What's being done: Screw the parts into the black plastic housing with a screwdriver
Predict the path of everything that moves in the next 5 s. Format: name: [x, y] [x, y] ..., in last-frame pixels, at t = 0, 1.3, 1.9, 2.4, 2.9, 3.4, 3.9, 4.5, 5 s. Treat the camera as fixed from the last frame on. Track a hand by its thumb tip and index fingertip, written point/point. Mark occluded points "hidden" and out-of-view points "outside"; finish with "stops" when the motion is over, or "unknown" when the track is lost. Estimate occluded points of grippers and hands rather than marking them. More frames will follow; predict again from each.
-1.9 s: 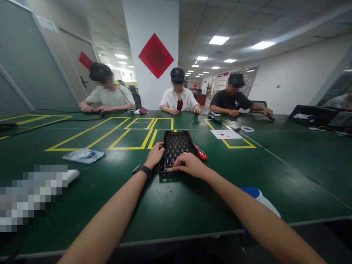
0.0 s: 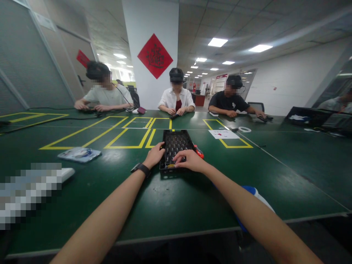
left hand: [163, 150]/[165, 142] [163, 150]/[165, 143] [163, 149]/[167, 147] stops

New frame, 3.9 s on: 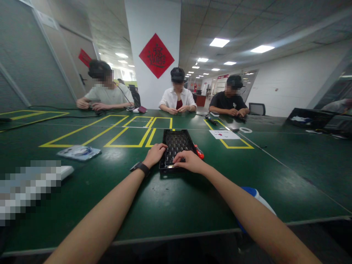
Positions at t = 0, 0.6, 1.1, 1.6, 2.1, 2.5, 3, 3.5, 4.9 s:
left hand: [163, 148]/[167, 148] [163, 148]/[167, 148] [163, 148]/[167, 148] [163, 148]/[167, 148] [163, 148]/[167, 148] [163, 148]/[167, 148] [164, 148]/[168, 148] [169, 151]/[168, 151] [174, 155]/[172, 155]
right hand: [175, 166]/[175, 164] [175, 166]/[175, 163] [175, 166]/[175, 163] [175, 166]/[175, 164] [175, 166]/[175, 164] [175, 165]/[175, 164] [175, 166]/[175, 165] [179, 151]/[179, 154] [176, 156]/[173, 153]

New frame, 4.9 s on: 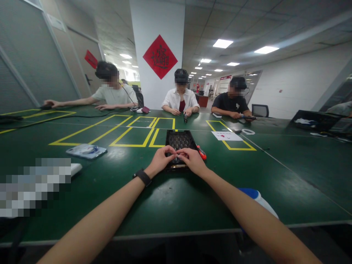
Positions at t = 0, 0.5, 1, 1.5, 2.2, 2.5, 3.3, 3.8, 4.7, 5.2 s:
red and black screwdriver: [202, 154] [202, 154] [202, 154] [202, 154] [202, 154] [202, 154] [202, 154] [202, 154] [209, 136] [193, 144]
left hand: [177, 155]/[176, 155] [178, 154]/[177, 154] [179, 155]/[178, 156] [177, 153]/[176, 155] [167, 148]/[166, 146] [166, 151]/[166, 147] [166, 151]/[165, 147] [166, 151]/[167, 147] [166, 154]/[170, 151] [171, 149]/[173, 149]
right hand: [179, 156]/[176, 153] [180, 154]/[178, 153] [182, 154]/[178, 152] [180, 156]/[176, 149] [175, 162]/[172, 162] [173, 163]/[172, 164] [172, 163]/[172, 165] [174, 159]/[172, 159] [205, 140]/[209, 139] [201, 136]/[195, 142]

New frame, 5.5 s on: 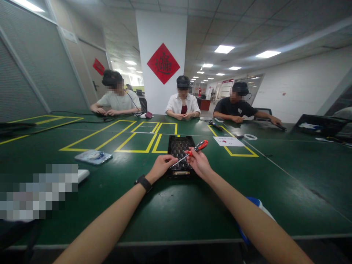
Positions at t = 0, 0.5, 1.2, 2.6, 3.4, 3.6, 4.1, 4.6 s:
left hand: [177, 160]/[177, 164] [177, 166]/[177, 166] [180, 166]/[178, 163] stops

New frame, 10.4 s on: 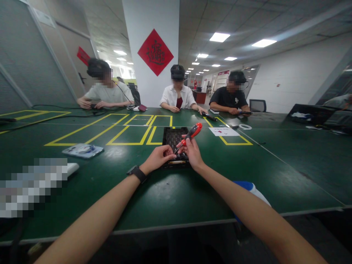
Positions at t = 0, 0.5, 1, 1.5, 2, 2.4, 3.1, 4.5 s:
right hand: [188, 139]/[184, 137] [185, 140]/[184, 139] [185, 140]/[185, 139] [181, 143]/[182, 136] [181, 143]/[183, 139] [179, 145]/[181, 138] stops

